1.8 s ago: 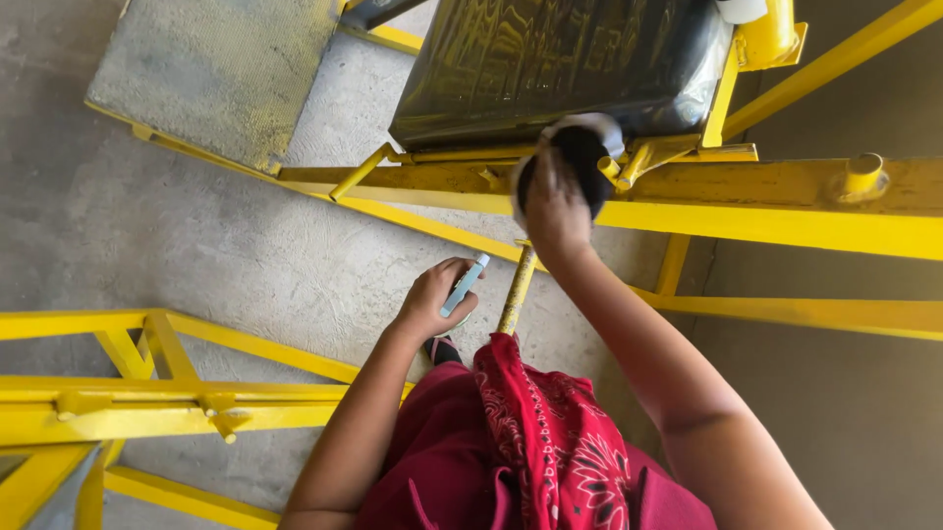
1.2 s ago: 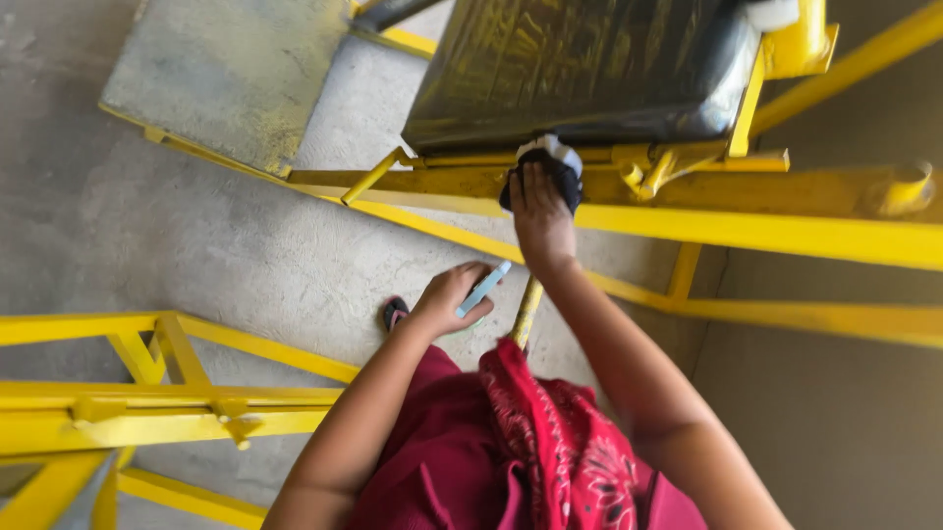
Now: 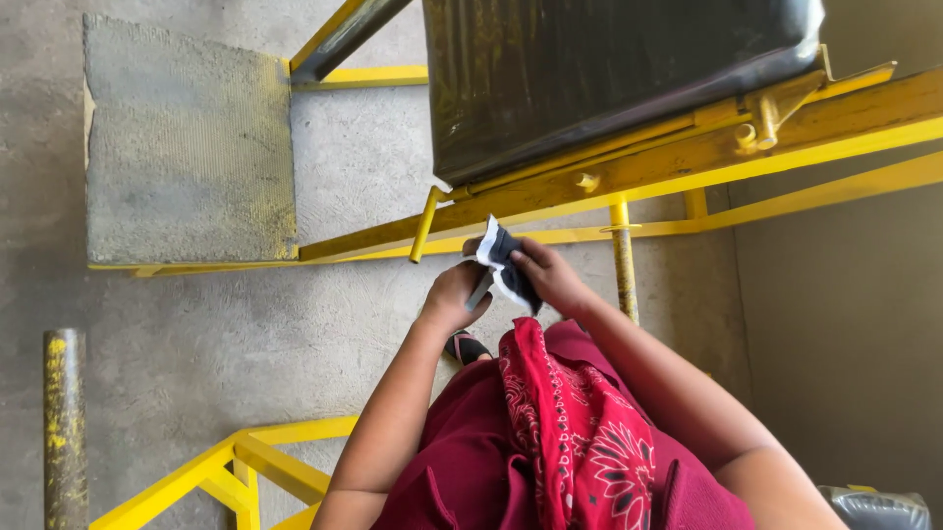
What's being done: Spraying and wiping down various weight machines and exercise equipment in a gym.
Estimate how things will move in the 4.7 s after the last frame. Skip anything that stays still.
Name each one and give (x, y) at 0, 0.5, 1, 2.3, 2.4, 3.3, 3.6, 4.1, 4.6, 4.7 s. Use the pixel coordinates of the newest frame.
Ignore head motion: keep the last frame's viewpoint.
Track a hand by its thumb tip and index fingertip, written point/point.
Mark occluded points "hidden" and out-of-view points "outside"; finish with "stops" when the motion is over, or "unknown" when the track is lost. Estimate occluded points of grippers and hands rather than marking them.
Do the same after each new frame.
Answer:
green spray bottle with pale blue trigger head: (477, 290) (420, 313) (417, 302) (459, 179) (462, 156) (450, 100) (445, 108) (427, 113) (438, 105) (445, 97)
round black cleaning cloth with white edge: (505, 266) (527, 192) (482, 200) (541, 169) (529, 163) (538, 71) outside (466, 75) outside outside
left hand: (485, 291)/(487, 273) (433, 312)/(421, 288) (427, 301)/(417, 280) (470, 180)/(472, 157) (475, 161)/(481, 140) (459, 99)/(458, 95) (456, 109)/(459, 95) (435, 109)/(436, 94) (446, 100)/(441, 82) (453, 97)/(449, 75)
right hand: (519, 249)/(507, 243) (519, 227)/(503, 195) (486, 232)/(463, 213) (522, 176)/(531, 162) (533, 164)/(538, 167) (498, 107)/(503, 62) outside (443, 118)/(436, 86) outside outside

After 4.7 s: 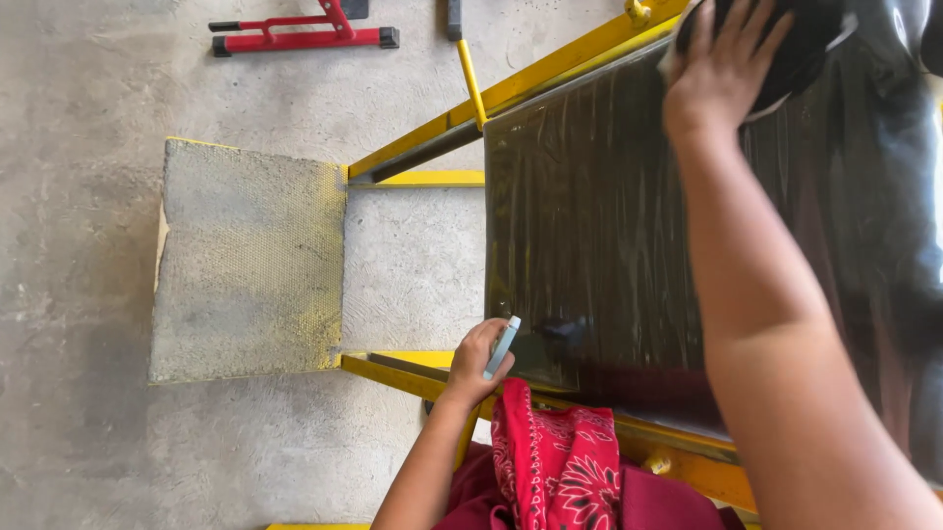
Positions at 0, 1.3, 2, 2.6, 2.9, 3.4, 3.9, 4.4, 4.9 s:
green spray bottle with pale blue trigger head: (498, 350) (484, 365) (502, 408) (493, 417) (499, 428) (500, 461) (491, 439) (427, 471) (417, 444)
round black cleaning cloth with white edge: (759, 44) (842, 51) (804, 305) (902, 160) (708, 365) outside (782, 389) (503, 332) (555, 312)
left hand: (507, 352)/(504, 323) (496, 365)/(498, 336) (513, 410)/(521, 381) (504, 414)/(513, 391) (511, 431)/(525, 407) (511, 466)/(529, 446) (502, 439)/(510, 418) (440, 467)/(433, 433) (426, 439)/(424, 409)
right hand: (665, 57)/(697, 8) (776, 81)/(821, 25) (708, 300)/(762, 275) (812, 180)/(907, 135) (641, 356)/(679, 325) (894, 370)/outside (684, 371)/(736, 348) (485, 367)/(475, 334) (517, 344)/(517, 306)

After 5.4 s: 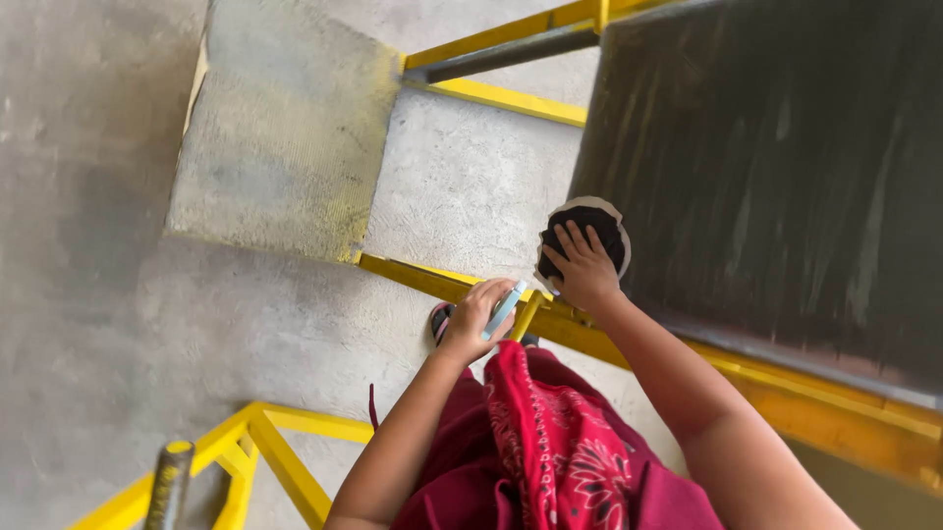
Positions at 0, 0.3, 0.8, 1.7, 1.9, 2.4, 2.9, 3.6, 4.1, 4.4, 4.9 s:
green spray bottle with pale blue trigger head: (500, 314) (502, 327) (485, 365) (534, 465) (572, 482) outside outside outside outside (916, 524) (878, 464)
round black cleaning cloth with white edge: (584, 244) (606, 133) (625, 115) (596, 418) (605, 456) (752, 528) outside outside outside outside (892, 475)
left hand: (512, 312)/(512, 287) (513, 324)/(504, 298) (496, 363)/(485, 336) (541, 471)/(546, 444) (580, 490)/(585, 467) outside outside outside outside outside/(932, 512) (878, 469)/(894, 449)
right hand: (554, 278)/(548, 245) (570, 172)/(571, 142) (579, 145)/(582, 114) (622, 412)/(607, 404) (651, 454)/(618, 443) outside/(757, 522) outside outside outside outside (920, 490)/(887, 463)

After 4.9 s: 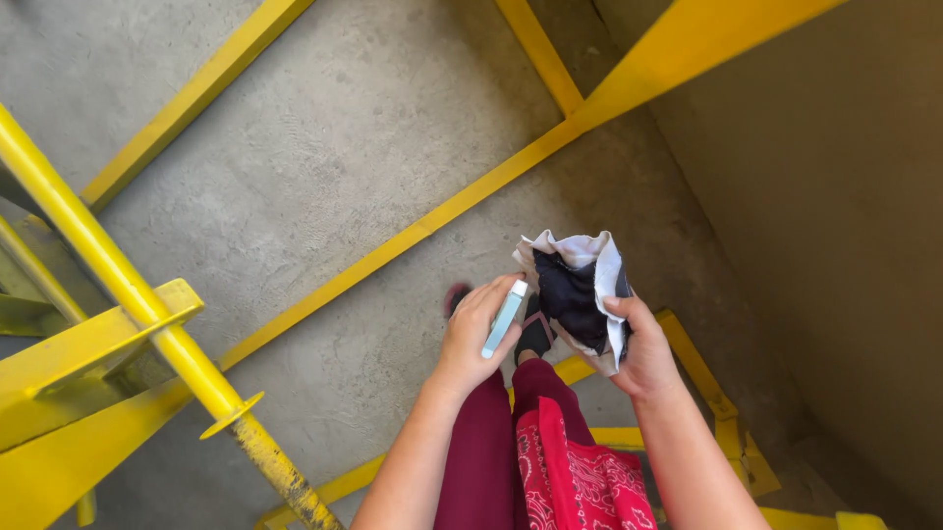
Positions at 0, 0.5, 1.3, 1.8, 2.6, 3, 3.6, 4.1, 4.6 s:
green spray bottle with pale blue trigger head: (501, 322) (472, 196) (374, 58) outside outside outside hidden hidden hidden
round black cleaning cloth with white edge: (575, 297) (521, 157) outside outside outside outside hidden hidden hidden
left hand: (515, 325)/(516, 277) (486, 200)/(473, 162) (383, 50)/outside outside outside outside unknown
right hand: (610, 298)/(580, 272) (548, 154)/(532, 136) outside outside outside outside unknown

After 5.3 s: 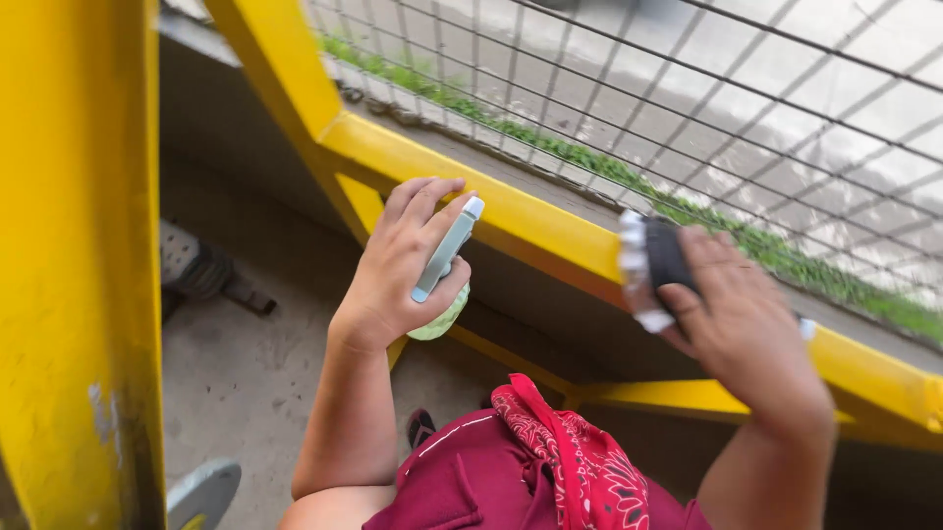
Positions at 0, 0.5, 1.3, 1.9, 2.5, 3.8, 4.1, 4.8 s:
green spray bottle with pale blue trigger head: (443, 275) (430, 245) (427, 257) (360, 245) (339, 242) (354, 333) (374, 355) (382, 380)
round black cleaning cloth with white edge: (685, 275) (769, 304) (858, 367) (451, 184) (547, 219) (380, 279) (398, 316) (408, 344)
left hand: (460, 266)/(470, 199) (457, 235)/(475, 193) (453, 243)/(470, 197) (382, 226)/(384, 172) (356, 226)/(358, 152) (375, 324)/(370, 290) (390, 354)/(384, 332) (392, 381)/(377, 361)
right hand: (672, 289)/(697, 231) (710, 301)/(746, 272) (806, 381)/(839, 351) (425, 222)/(416, 165) (501, 256)/(512, 198) (391, 270)/(386, 276) (410, 300)/(409, 321) (422, 322)/(416, 340)

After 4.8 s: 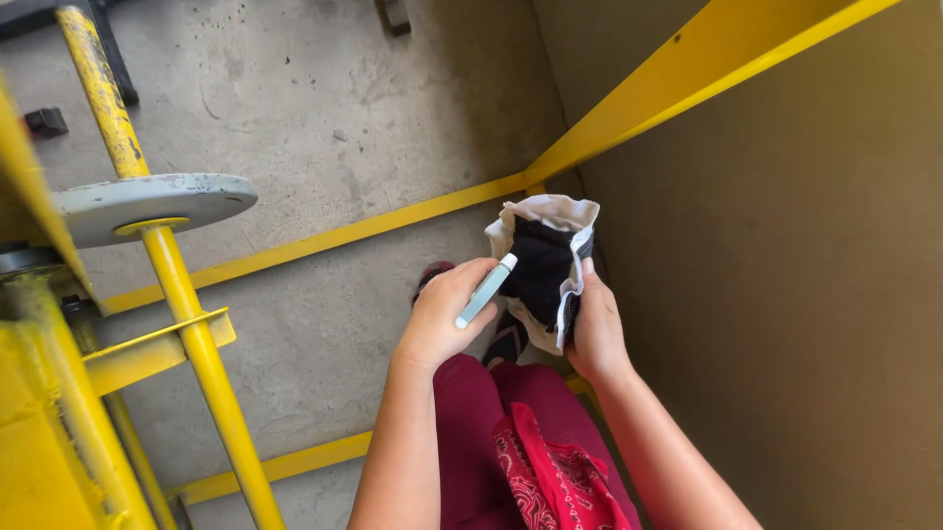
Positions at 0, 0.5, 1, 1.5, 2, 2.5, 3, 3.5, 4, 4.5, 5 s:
green spray bottle with pale blue trigger head: (483, 294) (482, 266) (478, 213) (444, 106) (406, 28) outside outside outside outside outside outside
round black cleaning cloth with white edge: (544, 269) (522, 252) (511, 201) (464, 67) outside outside outside outside outside outside outside
left hand: (494, 308)/(498, 266) (487, 278)/(488, 243) (484, 219)/(484, 188) (449, 113)/(445, 76) (412, 38)/outside outside outside outside outside outside outside
right hand: (588, 264)/(558, 274) (553, 254)/(531, 262) (538, 196)/(520, 209) (483, 54)/(469, 79) outside outside outside outside outside outside outside

